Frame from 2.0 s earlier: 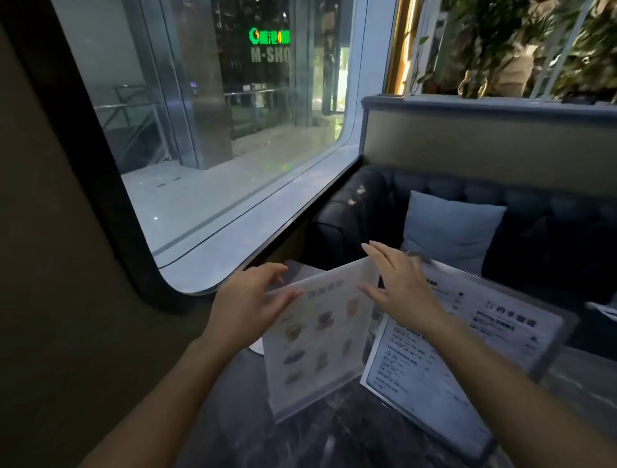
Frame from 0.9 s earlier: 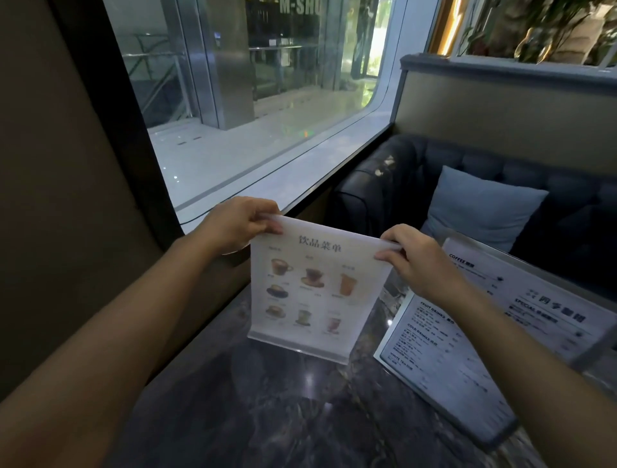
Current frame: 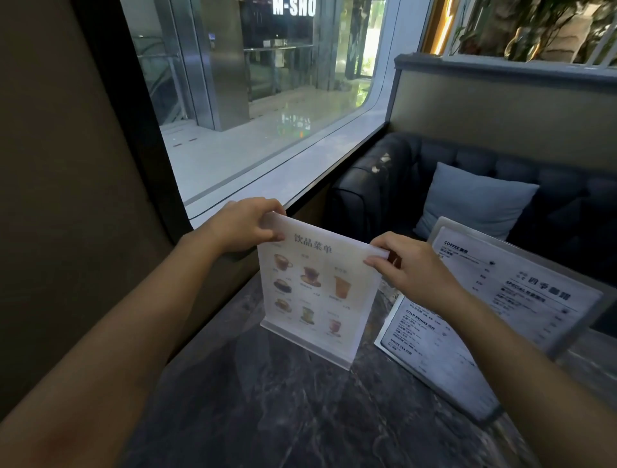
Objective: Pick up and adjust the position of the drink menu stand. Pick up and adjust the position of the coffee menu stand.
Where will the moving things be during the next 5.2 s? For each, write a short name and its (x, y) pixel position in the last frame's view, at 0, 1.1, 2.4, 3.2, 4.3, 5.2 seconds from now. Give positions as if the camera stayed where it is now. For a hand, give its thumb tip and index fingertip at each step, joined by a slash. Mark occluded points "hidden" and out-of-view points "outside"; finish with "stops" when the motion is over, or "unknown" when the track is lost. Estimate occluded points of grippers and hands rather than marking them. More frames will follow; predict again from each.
gray-framed coffee menu stand: (477, 317) (473, 322) (470, 319) (465, 319) (480, 371) (312, 402)
left hand: (283, 233)/(283, 215) (470, 228)/(470, 222) (472, 236)/(464, 220) (412, 281)/(419, 292) (410, 349)/(433, 359) outside/(245, 457)
right hand: (366, 257)/(367, 251) (593, 280)/(592, 265) (582, 276)/(589, 258) (546, 342)/(538, 336) (586, 414)/(577, 412) (410, 410)/(402, 413)

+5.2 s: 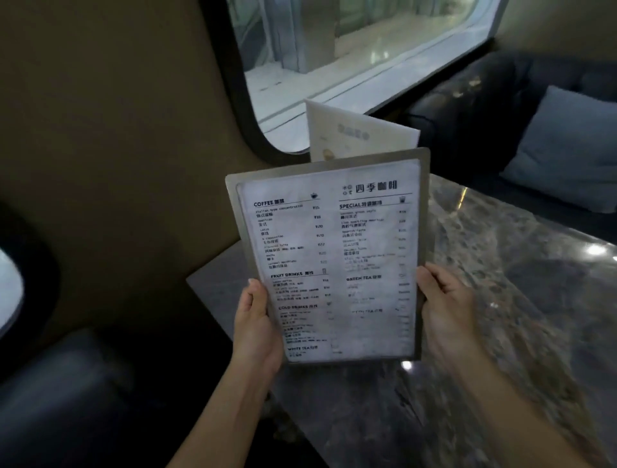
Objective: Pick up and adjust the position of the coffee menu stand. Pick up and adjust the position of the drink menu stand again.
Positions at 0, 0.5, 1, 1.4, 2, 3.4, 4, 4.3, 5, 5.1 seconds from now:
white illustrated drink menu stand: (359, 143) (359, 143) (359, 143) (359, 143) (359, 143) (359, 143) (359, 143) (359, 143) (350, 168) (350, 167)
gray-framed coffee menu stand: (337, 262) (241, 233) (215, 226) (221, 225) (228, 229) (216, 213) (209, 209) (196, 202) stops
left hand: (257, 278)/(281, 275) (173, 260)/(197, 262) (158, 253)/(176, 260) (169, 260)/(183, 264) (210, 311)/(210, 304) (206, 294)/(204, 292) (204, 288)/(192, 297) (240, 279)/(231, 293) (327, 186)/(312, 173) (329, 181)/(319, 169)
right hand: (414, 269)/(406, 268) (301, 219)/(293, 218) (271, 209)/(266, 212) (275, 211)/(273, 214) (293, 264)/(297, 264) (279, 233)/(287, 239) (289, 243)/(297, 249) (315, 253)/(322, 259) (388, 237)/(395, 235) (388, 233)/(392, 234)

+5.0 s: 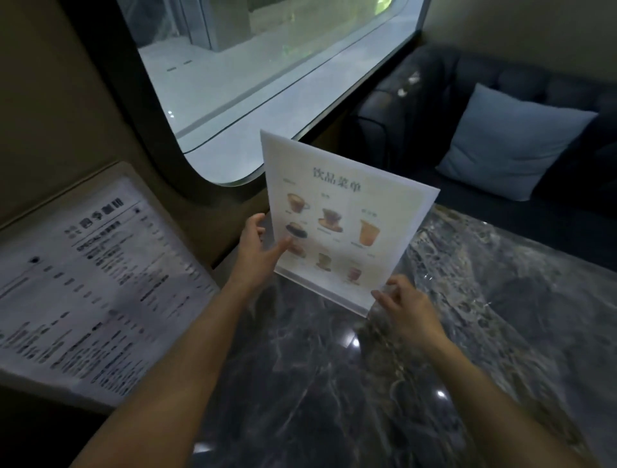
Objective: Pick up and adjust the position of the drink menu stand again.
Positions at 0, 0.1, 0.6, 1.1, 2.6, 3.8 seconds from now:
white illustrated drink menu stand: (333, 227) (332, 227) (336, 227) (336, 231) (273, 183) (228, 190)
left hand: (293, 233)/(266, 213) (293, 227)/(276, 207) (282, 227)/(281, 229) (276, 253)/(275, 262) (243, 250)/(248, 247) (257, 246)/(206, 263)
right hand: (374, 289)/(381, 284) (374, 285)/(376, 283) (383, 273)/(380, 277) (382, 253)/(377, 259) (306, 198)/(308, 196) (272, 201)/(274, 202)

